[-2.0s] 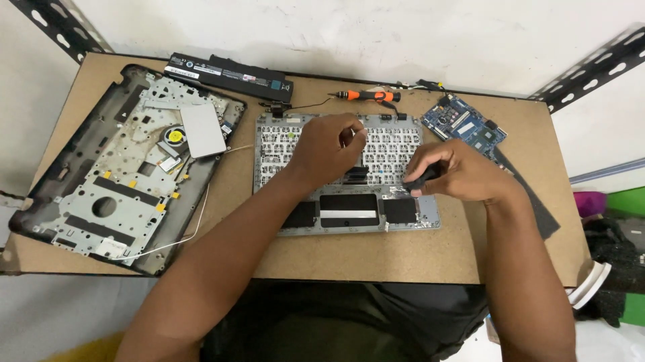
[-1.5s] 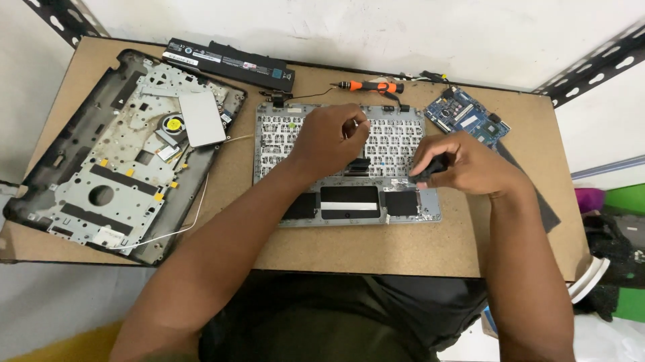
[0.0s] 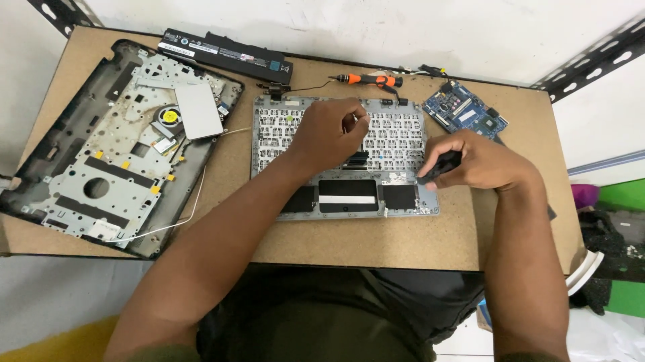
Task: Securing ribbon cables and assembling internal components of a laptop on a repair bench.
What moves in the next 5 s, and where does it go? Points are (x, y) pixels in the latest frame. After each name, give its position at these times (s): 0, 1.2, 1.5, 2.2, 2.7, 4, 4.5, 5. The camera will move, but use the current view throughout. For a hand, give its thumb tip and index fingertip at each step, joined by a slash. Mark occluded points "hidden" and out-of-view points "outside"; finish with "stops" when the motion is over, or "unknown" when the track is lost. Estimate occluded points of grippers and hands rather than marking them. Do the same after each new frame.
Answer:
small black brush: (438, 168) (435, 157) (431, 163) (440, 151) (442, 124) (418, 106) (422, 105) (402, 102)
right hand: (426, 189)/(419, 181) (419, 174)/(412, 162) (417, 184)/(409, 171) (424, 164)/(425, 149) (427, 130)/(438, 113) (410, 100)/(403, 93) (412, 100)/(405, 98) (395, 104)/(393, 98)

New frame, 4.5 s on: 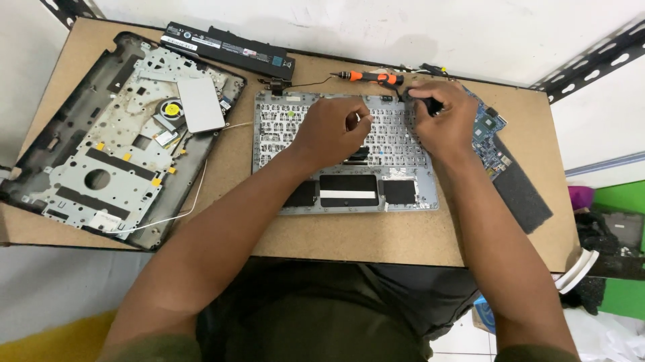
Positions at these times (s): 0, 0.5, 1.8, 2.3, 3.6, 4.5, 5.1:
silver touchpad module with green circuit back: (201, 105) (201, 105) (201, 105) (201, 105) hidden (204, 96) (256, 87)
small black brush: (425, 103) (406, 98) (401, 95) (397, 125) (433, 116) (424, 121) (420, 125)
left hand: (368, 117)/(369, 125) (368, 117)/(370, 123) (369, 119)/(369, 126) (380, 126)/(376, 133) (241, 80)/(220, 66) (212, 89)/(190, 44) (234, 72)/(219, 18)
right hand: (416, 97)/(409, 95) (399, 101)/(397, 94) (408, 100)/(396, 95) (392, 125)/(389, 116) (431, 118)/(425, 109) (419, 124)/(414, 112) (413, 126)/(409, 115)

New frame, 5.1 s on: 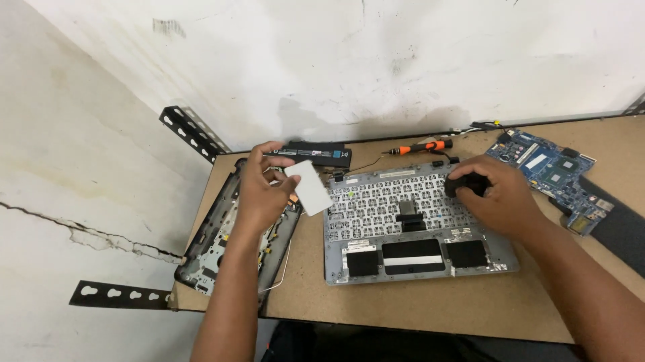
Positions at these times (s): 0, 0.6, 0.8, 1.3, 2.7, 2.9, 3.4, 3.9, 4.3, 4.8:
silver touchpad module with green circuit back: (308, 187) (396, 184) (400, 189) (397, 185) (395, 186) (396, 187) stops
small black brush: (467, 185) (477, 188) stops
left hand: (296, 178)/(284, 146) (380, 183)/(365, 160) (382, 187)/(369, 166) (385, 193)/(380, 171) (388, 191)/(371, 188) (388, 192)/(375, 188) (389, 192)/(373, 189) (388, 192)/(378, 189) stops

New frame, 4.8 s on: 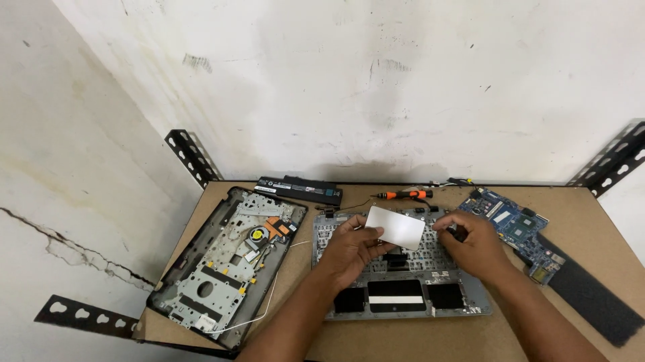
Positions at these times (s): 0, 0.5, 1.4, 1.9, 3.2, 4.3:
small black brush: (458, 233) (457, 234) (448, 241) (439, 255) (427, 256) (439, 260)
left hand: (382, 229)/(374, 226) (379, 226)/(372, 220) (382, 227)/(376, 226) (388, 231)/(388, 222) (400, 245)/(378, 209) (391, 239)/(386, 209)
right hand: (444, 230)/(434, 225) (447, 229)/(439, 226) (436, 233)/(426, 231) (415, 248)/(411, 234) (406, 245)/(405, 234) (418, 228)/(422, 238)

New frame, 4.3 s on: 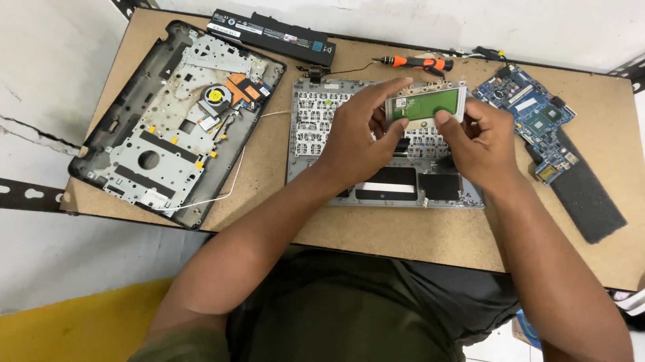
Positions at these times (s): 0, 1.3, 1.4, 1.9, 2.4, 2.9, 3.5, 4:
silver touchpad module with green circuit back: (426, 105) (429, 104) (430, 104) (429, 105) (430, 106) (426, 110) (430, 134) (430, 129)
left hand: (403, 121)/(408, 75) (405, 125)/(414, 76) (405, 126)/(415, 77) (406, 126)/(416, 76) (405, 129)/(415, 78) (402, 133)/(417, 78) (434, 161)/(425, 107) (436, 157)/(423, 103)
right hand: (439, 109)/(439, 124) (436, 105)/(442, 123) (435, 105)/(441, 121) (435, 105)/(440, 122) (434, 105)/(440, 123) (450, 99)/(441, 126) (453, 106)/(461, 149) (449, 111)/(453, 142)

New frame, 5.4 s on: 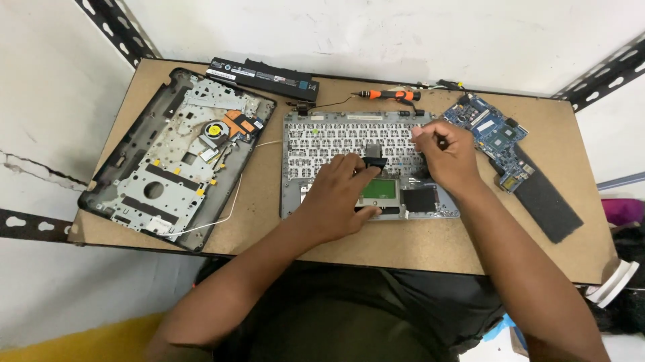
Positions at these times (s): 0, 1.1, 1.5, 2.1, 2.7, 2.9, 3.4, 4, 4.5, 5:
left hand: (376, 210)/(376, 172) (375, 211)/(369, 179) (378, 208)/(372, 183) (363, 193)/(370, 187) (345, 192)/(370, 184) (339, 187)/(368, 181) (354, 224)/(346, 184) stops
right hand: (415, 127)/(411, 141) (412, 132)/(409, 145) (411, 131)/(410, 144) (412, 130)/(408, 144) (411, 131)/(412, 147) (415, 131)/(413, 143) (386, 214)/(382, 190) (381, 219)/(385, 180) (384, 212)/(386, 182) (396, 184)/(389, 180)

